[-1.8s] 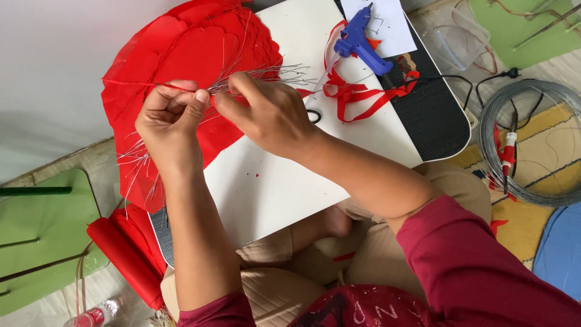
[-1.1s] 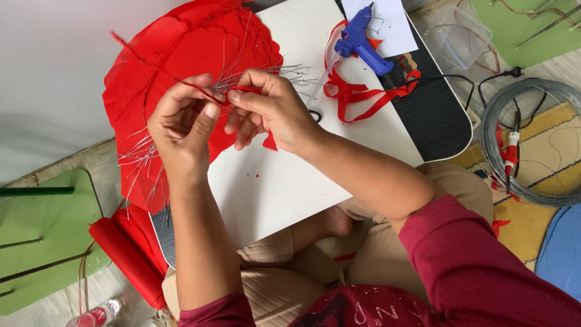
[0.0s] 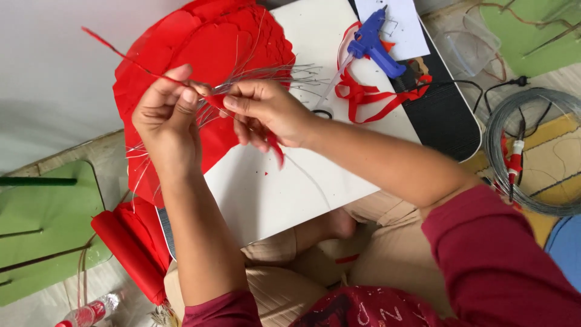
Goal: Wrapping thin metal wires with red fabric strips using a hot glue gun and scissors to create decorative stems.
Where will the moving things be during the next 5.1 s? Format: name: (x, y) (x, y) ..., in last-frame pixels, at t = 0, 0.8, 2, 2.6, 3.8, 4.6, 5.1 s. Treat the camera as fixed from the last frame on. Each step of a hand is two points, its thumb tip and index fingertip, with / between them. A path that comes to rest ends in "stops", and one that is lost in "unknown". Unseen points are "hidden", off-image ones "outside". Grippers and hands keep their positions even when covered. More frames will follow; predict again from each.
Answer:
thin wire wrapped with red fabric strip: (211, 100) (228, 99) (224, 112) (231, 100) (235, 107) (237, 109) (238, 119)
left hand: (194, 87)/(187, 71) (225, 94)/(220, 94) (179, 87)/(185, 90) (226, 95)/(219, 93) (237, 98)/(230, 102) (236, 97)/(232, 106) (224, 99)/(229, 104)
right hand: (231, 100)/(229, 111) (255, 101)/(250, 89) (236, 113)/(238, 118) (241, 109)/(243, 113) (246, 114)/(246, 122) (245, 117)/(249, 120) (244, 116)/(246, 125)

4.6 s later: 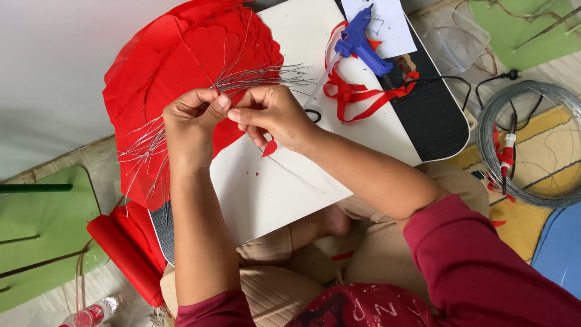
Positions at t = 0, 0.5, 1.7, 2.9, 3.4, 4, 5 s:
left hand: (225, 95)/(222, 104) (213, 97)/(218, 103) (213, 89)/(206, 87) (217, 94)/(218, 92) (227, 95)/(217, 95) (220, 89)/(222, 78) (225, 91)/(217, 88)
right hand: (235, 115)/(240, 118) (234, 114)/(236, 122) (233, 118)/(233, 128) (235, 116)/(234, 126) (237, 114)/(234, 124) (236, 113)/(234, 118) (237, 107)/(234, 112)

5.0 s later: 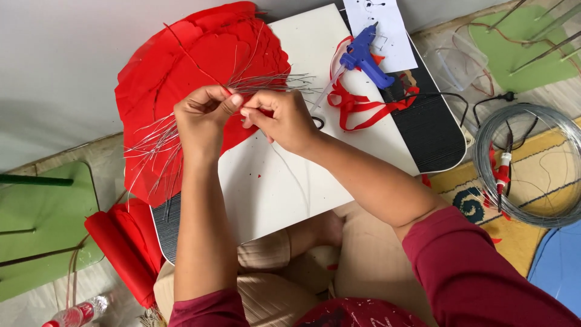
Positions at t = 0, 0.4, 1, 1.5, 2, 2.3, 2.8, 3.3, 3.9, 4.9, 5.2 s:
thin wire wrapped with red fabric strip: (239, 105) (236, 107) (242, 101) (248, 98) (242, 104) (246, 100) (244, 103) (243, 105) (246, 100) (233, 106) (241, 100)
left hand: (240, 97)/(232, 93) (228, 95)/(231, 85) (239, 91)/(237, 86) (249, 90)/(240, 84) (235, 90)/(235, 85) (248, 93)/(239, 90) (240, 94)/(242, 89) (245, 96)/(245, 85) (253, 94)/(239, 89) (205, 80)/(212, 79) (217, 89)/(220, 71)
right hand: (250, 112)/(247, 116) (244, 112)/(248, 121) (253, 108)/(252, 115) (256, 101)/(255, 110) (252, 109)/(248, 115) (256, 106)/(253, 110) (253, 109)/(257, 119) (254, 112)/(252, 118) (256, 111)/(254, 118) (255, 121)/(258, 129) (257, 114)/(259, 123)

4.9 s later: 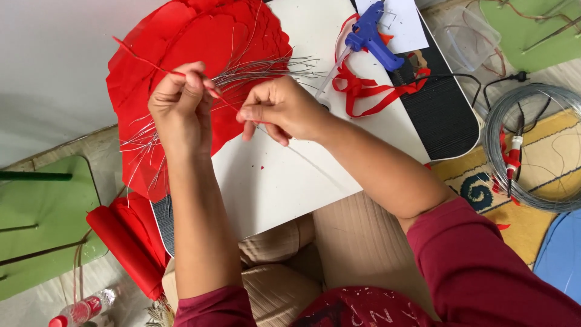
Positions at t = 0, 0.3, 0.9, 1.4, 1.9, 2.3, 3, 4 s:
thin wire wrapped with red fabric strip: (221, 98) (230, 92) (233, 91) (232, 96) (243, 95) (243, 94) (230, 92) (224, 77)
left hand: (190, 72)/(198, 69) (202, 81)/(206, 60) (233, 82)/(228, 86) (222, 82)/(227, 84) (254, 95)/(246, 97) (252, 93)/(248, 92) (238, 90)/(240, 85) (221, 78)/(221, 75)
right hand: (246, 114)/(250, 123) (248, 106)/(250, 116) (249, 102)/(252, 109) (247, 105)/(247, 112) (255, 90)/(260, 96) (255, 85)/(256, 91) (251, 87)/(251, 81) (284, 76)/(283, 83)

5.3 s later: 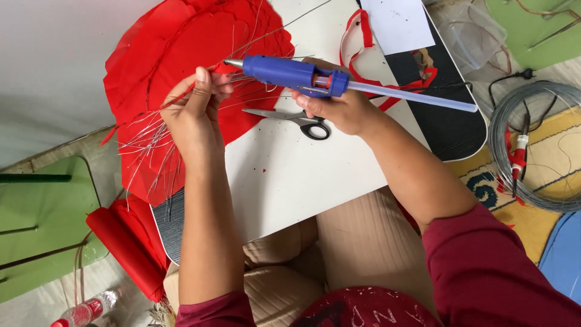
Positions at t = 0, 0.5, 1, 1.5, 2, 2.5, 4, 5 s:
thin wire wrapped with red fabric strip: (211, 70) (215, 75) (215, 76) (213, 75) (216, 76) (203, 74) (236, 74) (265, 96)
blue hot glue gun: (289, 74) (280, 91) (274, 100) (283, 91) (281, 91) (328, 44) (369, 50) (369, 50)
left hand: (200, 72)/(212, 68) (206, 72)/(219, 72) (205, 74)/(220, 75) (200, 73)/(216, 74) (204, 73)/(219, 77) (191, 73)/(204, 75) (226, 73)/(234, 76) (266, 101)/(271, 89)
right hand: (299, 102)/(292, 74) (292, 113)/(292, 92) (287, 106)/(290, 90) (291, 101)/(297, 84) (286, 103)/(295, 84) (321, 49)/(340, 38) (259, 66)/(260, 71) (279, 94)/(283, 96)

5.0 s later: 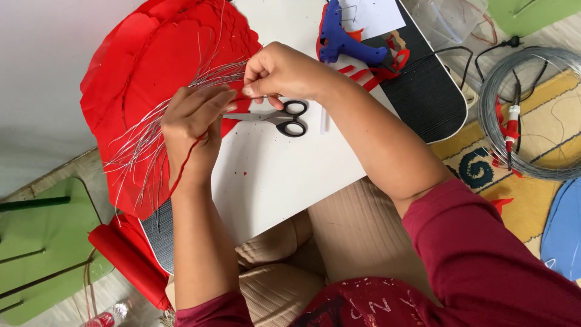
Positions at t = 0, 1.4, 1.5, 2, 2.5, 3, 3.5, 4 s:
thin wire wrapped with red fabric strip: (232, 100) (201, 84) (202, 84) (185, 84) (168, 108) (189, 82) (193, 76) (192, 90)
left hand: (232, 105)/(235, 93) (196, 86)/(192, 78) (199, 86)/(195, 78) (172, 85)/(171, 76) (138, 89)/(151, 85) (183, 74)/(186, 82) (177, 83)/(189, 64) (173, 79)/(174, 75)
right hand: (249, 95)/(254, 97) (213, 81)/(220, 84) (215, 83)/(224, 86) (208, 84)/(216, 86) (207, 122)/(208, 127) (213, 93)/(209, 95) (219, 92)/(218, 93) (215, 100)/(214, 107)

